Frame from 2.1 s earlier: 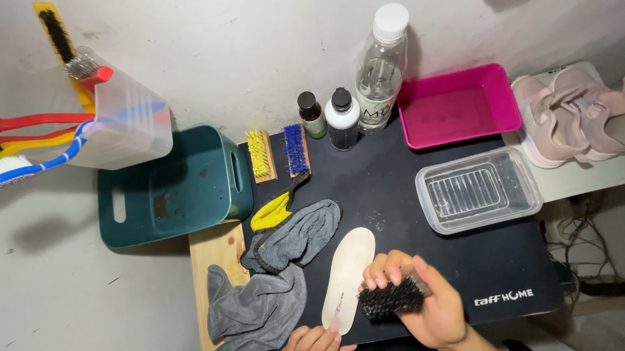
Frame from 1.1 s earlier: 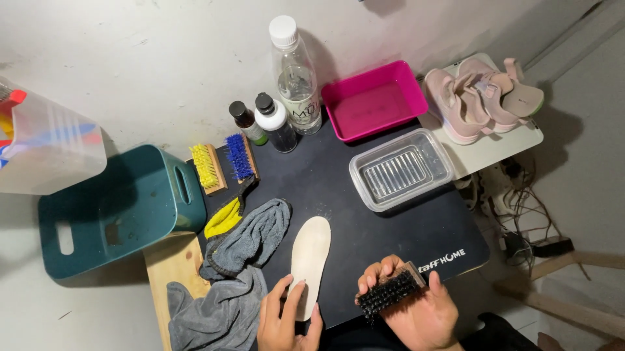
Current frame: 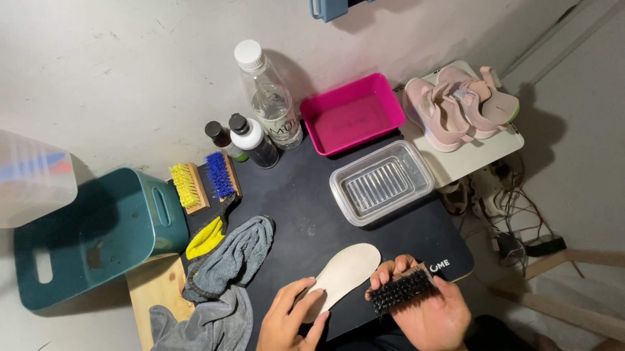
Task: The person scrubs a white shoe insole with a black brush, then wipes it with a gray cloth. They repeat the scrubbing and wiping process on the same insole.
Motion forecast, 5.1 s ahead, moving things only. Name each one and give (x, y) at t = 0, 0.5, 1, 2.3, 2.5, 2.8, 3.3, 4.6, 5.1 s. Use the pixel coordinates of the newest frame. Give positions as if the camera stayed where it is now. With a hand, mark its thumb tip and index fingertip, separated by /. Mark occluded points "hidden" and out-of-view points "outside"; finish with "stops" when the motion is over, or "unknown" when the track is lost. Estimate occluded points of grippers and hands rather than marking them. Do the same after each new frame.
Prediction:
black-bristled wooden brush: (403, 290) (429, 240) (372, 185) (393, 176) (386, 177) (377, 176) (316, 258) (303, 229) (302, 226)
white shoe insole: (338, 280) (342, 277) (342, 277) (317, 279) (304, 282) (296, 283) (294, 290) (289, 301) (296, 281)
left hand: (326, 310)/(321, 292) (333, 306)/(324, 284) (332, 308)/(323, 285) (315, 303)/(301, 292) (302, 305)/(287, 298) (304, 314)/(272, 295) (274, 316)/(267, 314) (282, 324)/(273, 331) (275, 328)/(273, 327)
right hand: (434, 275)/(401, 273) (433, 255)/(425, 227) (360, 204)/(372, 179) (382, 188)/(390, 165) (375, 187)/(381, 168) (368, 184)/(375, 164) (311, 267)/(310, 243) (275, 268)/(289, 261) (262, 342)/(278, 343)

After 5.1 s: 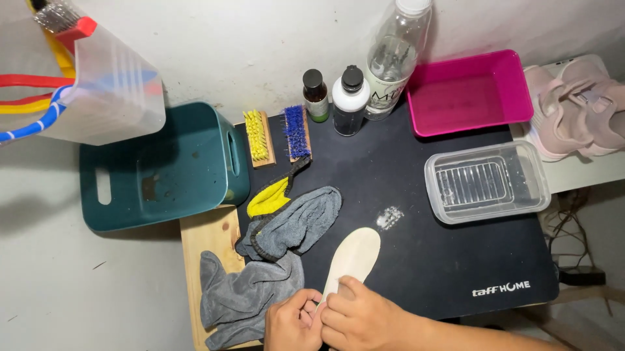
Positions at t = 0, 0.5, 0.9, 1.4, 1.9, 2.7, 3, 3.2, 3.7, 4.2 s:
white shoe insole: (352, 263) (341, 284) (344, 283) (360, 252) (338, 296) (362, 248) (343, 290) (359, 257) (339, 299) (353, 264)
left hand: (324, 305)/(321, 302) (332, 302)/(321, 305) (332, 303)/(323, 304) (333, 333)/(330, 327) (345, 335)/(333, 328) (340, 335)/(333, 338) (346, 340)/(336, 334) (326, 349)/(326, 344) (348, 343)/(335, 340) (327, 350)/(326, 340)
right hand: (326, 324)/(340, 328) (345, 258)/(363, 258) (344, 240)/(360, 238) (322, 329)/(334, 314) (328, 258)/(350, 255) (307, 313)/(324, 301) (340, 251)/(360, 249) (316, 342)/(336, 328) (328, 259)/(349, 256) outside/(343, 341)

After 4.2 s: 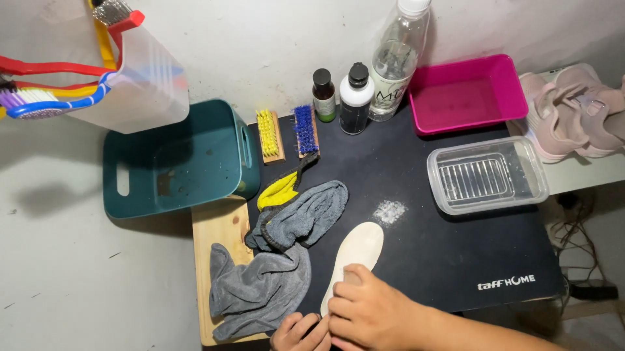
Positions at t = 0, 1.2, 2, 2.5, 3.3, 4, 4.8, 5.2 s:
black-bristled wooden brush: hidden (393, 209) hidden hidden (366, 200) (373, 198) (349, 241) (337, 262)
white shoe insole: (355, 255) (346, 273) (339, 282) (357, 251) (343, 287) (345, 283) (332, 305) (359, 249)
left hand: (330, 337)/(329, 329) (350, 329)/(338, 319) (353, 326)/(336, 318) (333, 331)/(330, 332) (353, 329)/(337, 320) (355, 328)/(338, 321) (353, 326)/(337, 322) (324, 326)/(322, 333)
right hand: (327, 334)/(346, 325) (351, 241)/(371, 244) (338, 257)/(355, 255) (317, 328)/(336, 317) (325, 234)/(345, 234) (332, 234)/(353, 234) (315, 274)/(333, 268) (307, 316)/(327, 305)

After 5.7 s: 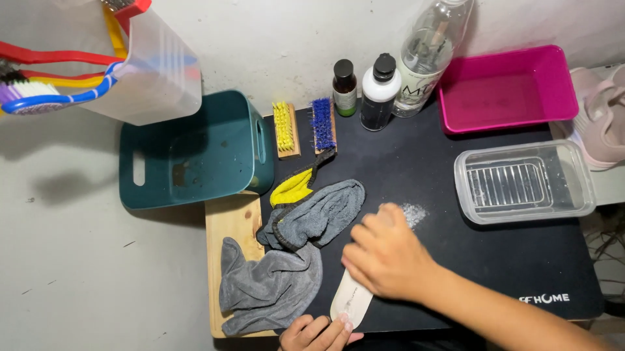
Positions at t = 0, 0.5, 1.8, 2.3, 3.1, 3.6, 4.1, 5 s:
black-bristled wooden brush: (385, 217) (371, 239) (409, 209) (369, 270) (370, 275) (426, 215) (379, 263) (398, 220)
white shoe insole: (353, 295) (342, 312) (357, 285) (373, 252) (371, 255) (360, 278) (370, 251) (354, 282)
left hand: (363, 333)/(348, 325) (364, 337)/(348, 326) (365, 333)/(349, 326) (343, 331)/(341, 332) (345, 332)/(345, 329) (366, 332)/(350, 325) (354, 337)/(348, 326) (363, 333)/(347, 324)
right hand: (339, 261)/(360, 257) (326, 281)/(344, 276) (355, 236)/(374, 239) (332, 316)/(350, 311) (339, 329)/(362, 321) (372, 243)/(393, 247) (340, 306)/(358, 306) (353, 259)/(371, 260)

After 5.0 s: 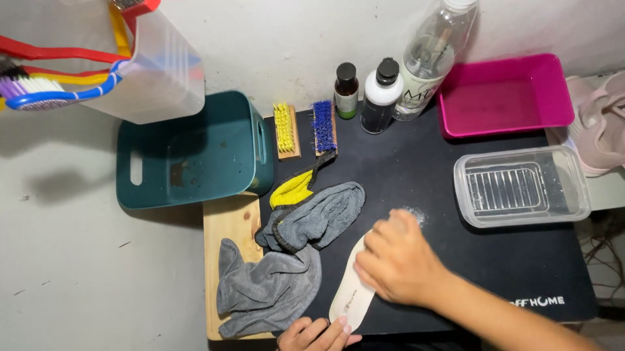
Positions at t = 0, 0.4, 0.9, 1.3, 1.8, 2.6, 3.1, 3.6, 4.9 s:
black-bristled wooden brush: (398, 223) (398, 203) (358, 258) (349, 278) (401, 207) (488, 291) (514, 285) stops
white shoe insole: (353, 285) (355, 286) (379, 250) (370, 256) (355, 287) (359, 282) (359, 282) (359, 282) (353, 285)
gray and yellow cloth: (311, 214) (311, 214) (311, 214) (311, 214) (311, 214) (311, 214) (321, 222) outside (383, 271)
left hand: (362, 336)/(346, 327) (363, 335)/(346, 328) (343, 338)/(339, 337) (327, 337)/(329, 341) (363, 335)/(347, 331) (347, 329)/(340, 312) (301, 259)/(308, 250) outside (349, 343)/(347, 328)
right hand: (354, 262)/(372, 263) (351, 237)/(370, 238) (321, 310)/(339, 307) (317, 333)/(339, 326) (350, 242)/(367, 241) (484, 317)/(522, 291) outside outside (371, 306)/(365, 287)

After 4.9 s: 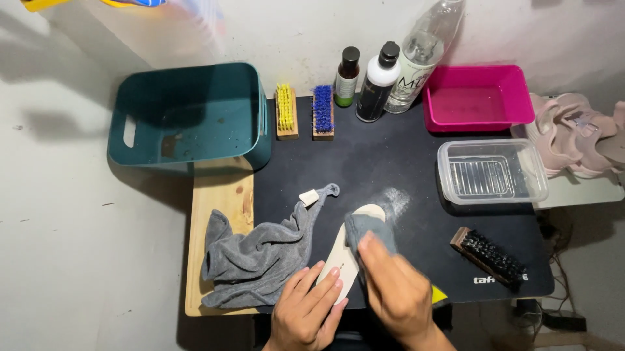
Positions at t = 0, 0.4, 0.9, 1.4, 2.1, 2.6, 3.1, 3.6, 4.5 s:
white shoe insole: (342, 257) (361, 230) (344, 257) (336, 260) (348, 253) (342, 257) (348, 235) (341, 255) (357, 235)
gray and yellow cloth: (372, 242) (351, 249) (376, 238) (356, 249) (386, 249) (361, 245) (348, 255) (368, 248) (386, 268)
left hand: (342, 298)/(341, 285) (343, 293)/(341, 283) (345, 296)/(344, 283) (347, 291)/(344, 281) (349, 296)/(341, 277) (350, 290)/(336, 272) (344, 290)/(333, 275) (347, 291)/(335, 275) (337, 255)/(331, 264)
right hand: (366, 260)/(362, 242) (347, 279)/(331, 252) (378, 238)/(364, 210) (369, 275)/(352, 255) (400, 252)/(389, 244) (363, 233)/(358, 219) (347, 275)/(344, 263) (359, 255)/(359, 242) (403, 251)/(405, 239)

